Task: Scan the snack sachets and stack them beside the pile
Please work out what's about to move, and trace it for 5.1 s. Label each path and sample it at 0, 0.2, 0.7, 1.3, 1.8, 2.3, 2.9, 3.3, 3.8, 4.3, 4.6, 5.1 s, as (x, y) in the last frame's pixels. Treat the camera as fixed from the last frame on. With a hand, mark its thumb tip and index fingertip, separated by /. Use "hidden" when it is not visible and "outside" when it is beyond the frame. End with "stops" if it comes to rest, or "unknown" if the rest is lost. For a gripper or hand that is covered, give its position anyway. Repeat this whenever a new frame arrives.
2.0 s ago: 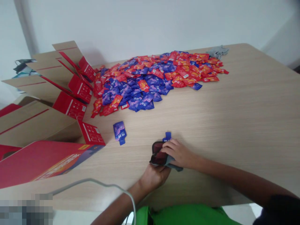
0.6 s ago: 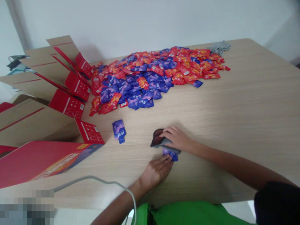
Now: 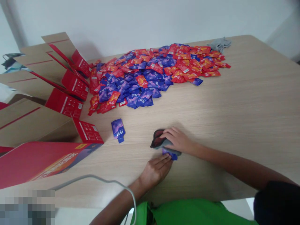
sunglasses wrapped in gray cloth: (163, 141) (164, 120) (163, 143) (191, 122) (200, 124) (200, 124) (199, 125) (173, 134) (173, 119) (169, 124) (165, 149) (170, 128)
purple snack sachet: (170, 153) (170, 153) (170, 153) (171, 146) (168, 151) (167, 155) (175, 143) (173, 146) stops
left hand: (169, 167)/(174, 163) (169, 167)/(173, 163) (169, 167)/(173, 164) (173, 138)/(167, 129) (168, 134)/(169, 132) (174, 147)/(172, 135) (173, 164)/(176, 158) (177, 176)/(176, 164) stops
right hand: (163, 148)/(160, 139) (165, 123)/(162, 116) (163, 151)/(160, 143) (190, 121)/(194, 114) (199, 122)/(205, 115) (199, 122)/(204, 116) (198, 123)/(202, 117) (175, 140)/(174, 131) (173, 124)/(171, 114) (171, 128)/(168, 121) (168, 152)/(163, 143) (170, 134)/(168, 124)

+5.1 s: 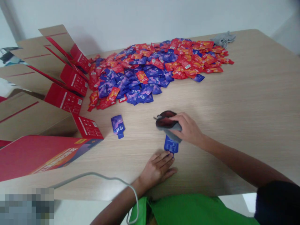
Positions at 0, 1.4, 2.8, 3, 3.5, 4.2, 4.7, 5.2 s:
sunglasses wrapped in gray cloth: (169, 124) (163, 136) (190, 118) (192, 117) (191, 116) (192, 116) (194, 115) (187, 123)
purple snack sachet: (172, 144) (172, 144) (121, 122) stops
purple snack sachet: (147, 98) (147, 98) (147, 98) (147, 98) (145, 97) (159, 103) (171, 145) (170, 145)
left hand: (175, 173)/(175, 161) (175, 171)/(175, 161) (125, 129)/(130, 122) (149, 122)/(151, 115) (153, 101)/(147, 92) (154, 106)/(155, 105) (170, 144)/(168, 131) (169, 168)/(170, 162)
right hand: (170, 130)/(168, 120) (165, 141)/(162, 134) (189, 116)/(193, 111) (190, 114)/(195, 110) (190, 114)/(194, 110) (191, 113)/(195, 109) (193, 112)/(197, 108) (186, 123)/(188, 115)

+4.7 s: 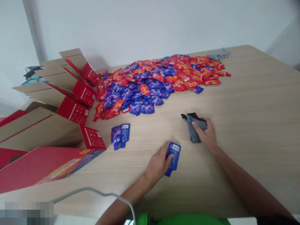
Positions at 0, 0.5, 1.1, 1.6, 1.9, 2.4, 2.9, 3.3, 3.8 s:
sunglasses wrapped in gray cloth: (195, 126) (188, 135) (171, 127) (168, 129) (164, 162) (167, 130) (165, 128) (164, 156) (162, 151)
left hand: (172, 155)/(169, 142) (172, 183)/(172, 176) stops
right hand: (193, 123)/(198, 119) (186, 134)/(189, 126) (172, 133)/(169, 126) (169, 133)/(166, 126) (166, 167)/(162, 157) (166, 137)/(164, 127) (165, 132)/(162, 126) (164, 164)/(161, 154) (165, 159)/(161, 149)

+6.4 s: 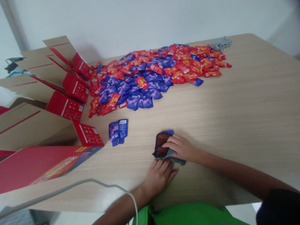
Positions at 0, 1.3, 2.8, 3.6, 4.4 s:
sunglasses wrapped in gray cloth: (166, 148) (167, 139) (192, 119) (191, 119) (186, 125)
purple snack sachet: (169, 134) (169, 134) (126, 128) (118, 130) (118, 130)
purple snack sachet: (147, 103) (147, 103) (147, 103) (150, 106) (175, 154)
left hand: (176, 172)/(174, 163) (175, 170)/(174, 161) (133, 136)/(136, 129) (156, 111)/(154, 107) (178, 176)/(180, 165)
right hand: (167, 154)/(162, 147) (167, 147)/(163, 139) (190, 118)/(192, 111) (189, 117)/(191, 110) (185, 126)/(185, 117)

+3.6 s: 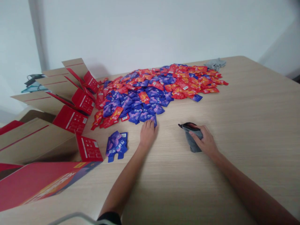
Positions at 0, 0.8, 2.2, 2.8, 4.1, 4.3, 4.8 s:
sunglasses wrapped in gray cloth: (193, 135) (188, 142) (172, 186) (172, 181) (171, 183) (169, 160) (172, 189)
purple snack sachet: (152, 121) (176, 174) (171, 161) stops
left hand: (158, 126)/(155, 122) (181, 202)/(182, 187) (182, 210)/(181, 203) (182, 210)/(182, 199) (179, 210)/(182, 203) (180, 209)/(182, 195) (181, 211)/(179, 201)
right hand: (191, 133)/(192, 126) (187, 143)/(186, 134) (176, 195)/(169, 184) (175, 190)/(168, 177) (176, 194)/(169, 182) (171, 167)/(166, 158) (176, 199)/(168, 185)

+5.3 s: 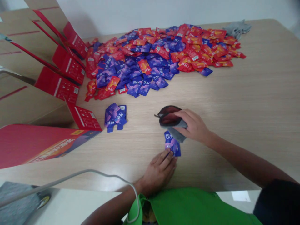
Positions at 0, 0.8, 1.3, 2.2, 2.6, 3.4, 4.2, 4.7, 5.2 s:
sunglasses wrapped in gray cloth: (172, 121) (168, 148) (180, 111) (205, 115) (204, 116) (175, 114) (180, 113) (174, 115) (171, 135)
purple snack sachet: (172, 144) (172, 144) (172, 142) (169, 138) (176, 135) (174, 137) stops
left hand: (174, 169)/(177, 160) (173, 169)/(176, 164) (179, 162)/(177, 150) (181, 130)/(183, 127) (178, 156)/(183, 156) (179, 175)/(177, 159) (178, 170)/(178, 159) (177, 168)/(178, 159) (176, 167)/(178, 159)
right hand: (173, 127)/(171, 116) (172, 152)/(166, 143) (178, 111)/(178, 102) (206, 111)/(209, 107) (204, 113)/(207, 107) (177, 119)/(173, 111) (180, 118)/(178, 108) (175, 119)/(172, 112) (171, 140)/(168, 133)

